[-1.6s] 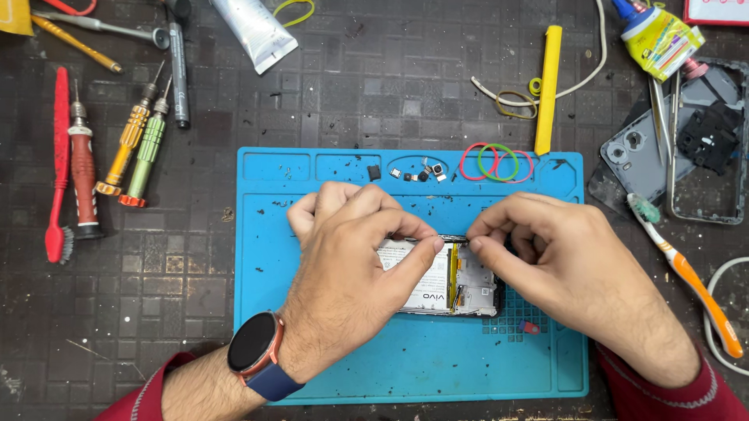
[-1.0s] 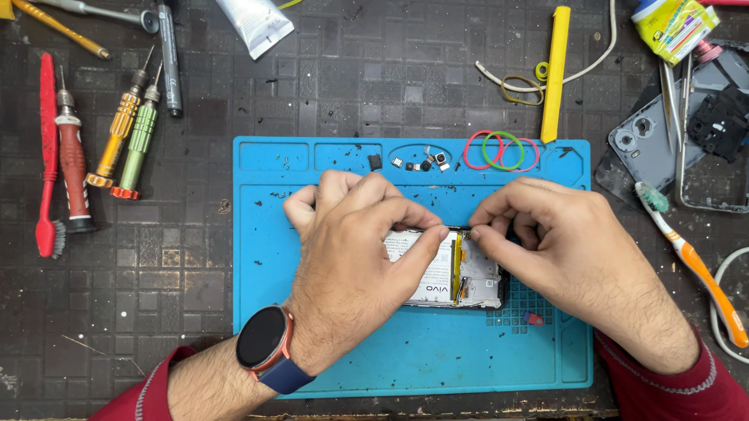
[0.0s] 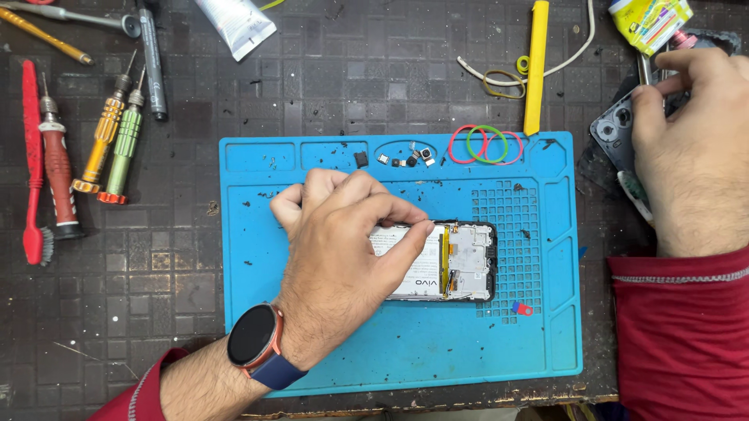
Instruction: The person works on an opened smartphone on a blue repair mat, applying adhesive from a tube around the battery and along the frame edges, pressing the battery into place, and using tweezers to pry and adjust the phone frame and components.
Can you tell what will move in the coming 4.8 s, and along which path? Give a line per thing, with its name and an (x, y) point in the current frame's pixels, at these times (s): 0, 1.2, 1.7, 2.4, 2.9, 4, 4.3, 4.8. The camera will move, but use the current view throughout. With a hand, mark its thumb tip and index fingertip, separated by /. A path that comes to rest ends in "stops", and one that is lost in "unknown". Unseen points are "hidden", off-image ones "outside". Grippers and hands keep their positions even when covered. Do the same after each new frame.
metal tweezers: (645, 72) (551, 184) (542, 182) (545, 184) (543, 184) (550, 187) stops
left hand: (424, 232)/(416, 228) (433, 231)/(420, 227) (431, 233)/(418, 227) (431, 233)/(418, 227) (431, 233)/(418, 227) (428, 234)/(417, 226) (429, 232)/(417, 223) (431, 259)/(412, 202)
right hand: (653, 108)/(670, 87) (520, 203)/(523, 193) (510, 202)/(520, 189) (511, 202)/(523, 191) (512, 204)/(525, 193) (507, 200)/(527, 193) stops

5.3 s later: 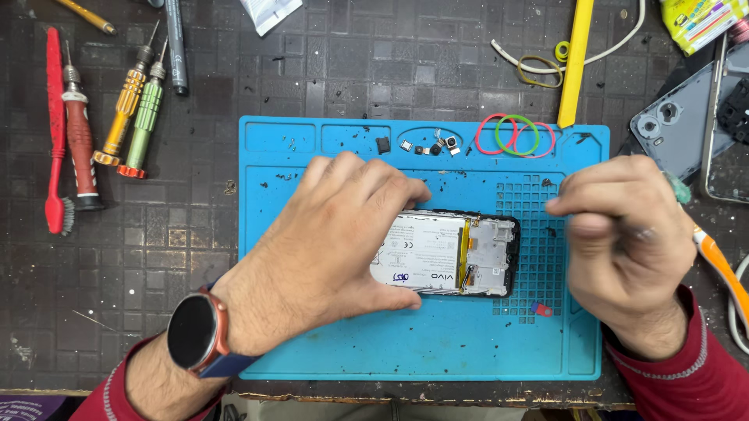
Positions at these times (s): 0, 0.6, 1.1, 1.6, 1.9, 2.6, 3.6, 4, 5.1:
opened smartphone: (424, 251) (430, 263) (431, 263) (434, 268) (436, 271) (439, 275) (448, 262) (449, 255) (452, 248)
metal tweezers: (638, 232) (534, 287) (526, 284) (526, 289) (549, 276) (540, 258) (566, 304) (560, 295) (543, 278)
left hand: (411, 303)/(422, 197) (419, 301)/(439, 224) (419, 303)/(440, 226) (416, 301)/(460, 231) (414, 302)/(461, 244) (415, 292)/(446, 258) (439, 269)/(470, 270) (443, 270)/(474, 261) (445, 262)/(469, 242)
right hand: (560, 208)/(564, 198) (502, 245)/(502, 238) (502, 243)/(499, 230) (501, 252)/(491, 233) (495, 242)/(499, 232) (505, 239)/(499, 239) (503, 258)/(510, 261) (508, 257)/(508, 249) (527, 251)/(511, 243)

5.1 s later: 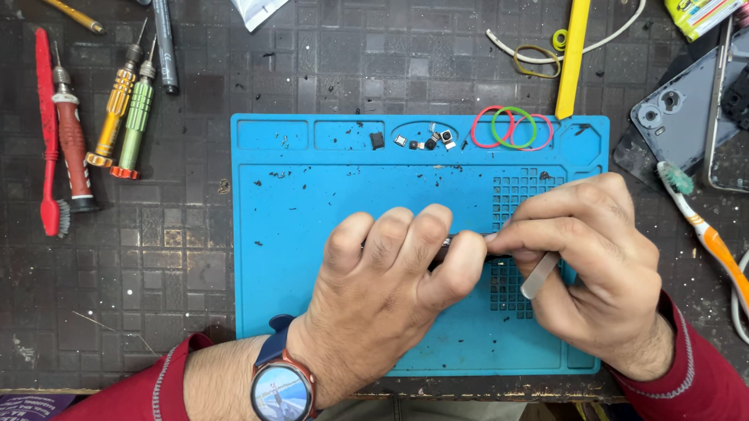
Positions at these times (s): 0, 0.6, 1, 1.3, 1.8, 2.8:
metal tweezers: (542, 272) (671, 211) (647, 180) (651, 204) (638, 210) (638, 220)
left hand: (442, 258)/(466, 238) (436, 252)/(464, 237) (438, 255)/(461, 235) (436, 254)/(462, 236) (439, 257)/(461, 239) (432, 259)/(459, 252)
right hand: (525, 245)/(509, 238) (664, 213)/(645, 208) (656, 198)/(646, 196) (666, 209)/(649, 196) (636, 216)/(625, 206) (611, 228)/(621, 212)

